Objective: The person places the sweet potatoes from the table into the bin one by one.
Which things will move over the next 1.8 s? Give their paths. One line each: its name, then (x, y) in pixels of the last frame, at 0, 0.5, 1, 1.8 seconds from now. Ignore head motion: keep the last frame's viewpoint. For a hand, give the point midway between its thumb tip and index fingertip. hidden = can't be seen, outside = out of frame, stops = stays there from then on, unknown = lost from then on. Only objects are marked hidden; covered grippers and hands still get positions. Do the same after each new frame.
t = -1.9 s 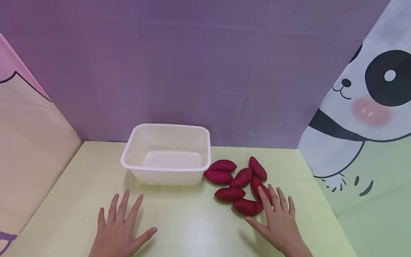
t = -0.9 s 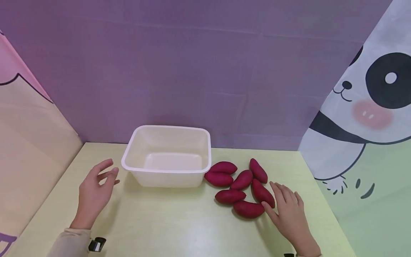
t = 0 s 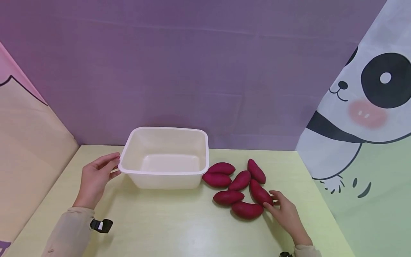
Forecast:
purple sweet potato: (260, 193) (261, 194) (257, 178) (217, 140)
right hand: (259, 195) (261, 194) (257, 181) (219, 141)

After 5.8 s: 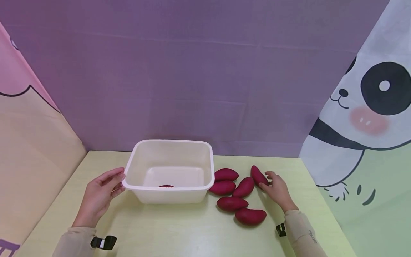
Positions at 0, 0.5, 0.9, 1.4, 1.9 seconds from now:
purple sweet potato: (259, 177) (259, 177) (258, 171) (244, 148) (214, 139)
right hand: (255, 177) (257, 177) (256, 172) (242, 149) (213, 140)

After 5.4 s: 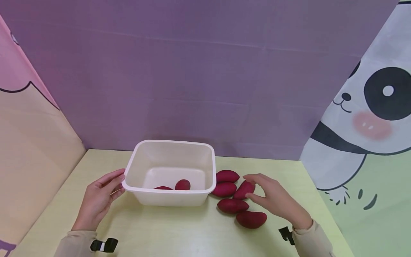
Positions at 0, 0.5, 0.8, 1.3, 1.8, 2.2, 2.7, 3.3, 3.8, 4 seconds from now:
purple sweet potato: (251, 219) (251, 219) (251, 219) (251, 219) (251, 218) (251, 220) (252, 216) (250, 190) (228, 156) (212, 147)
right hand: (238, 186) (250, 206) (252, 210) (252, 214) (251, 214) (252, 215) (253, 210) (252, 186) (231, 155) (216, 146)

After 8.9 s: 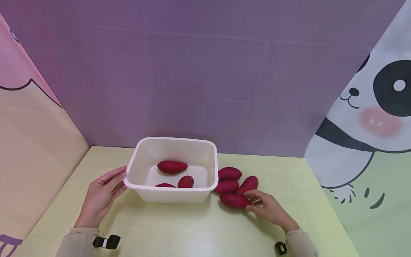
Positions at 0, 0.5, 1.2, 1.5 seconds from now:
purple sweet potato: (235, 201) (242, 183) (204, 149) (181, 143)
right hand: (238, 199) (245, 181) (210, 149) (189, 142)

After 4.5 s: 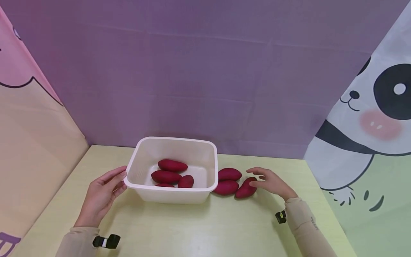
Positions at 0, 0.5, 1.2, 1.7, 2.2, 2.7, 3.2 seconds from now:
purple sweet potato: (247, 188) (248, 187) (251, 193) (251, 185) (246, 165) (222, 147) (182, 136)
right hand: (241, 176) (244, 179) (250, 188) (251, 181) (248, 165) (229, 147) (188, 135)

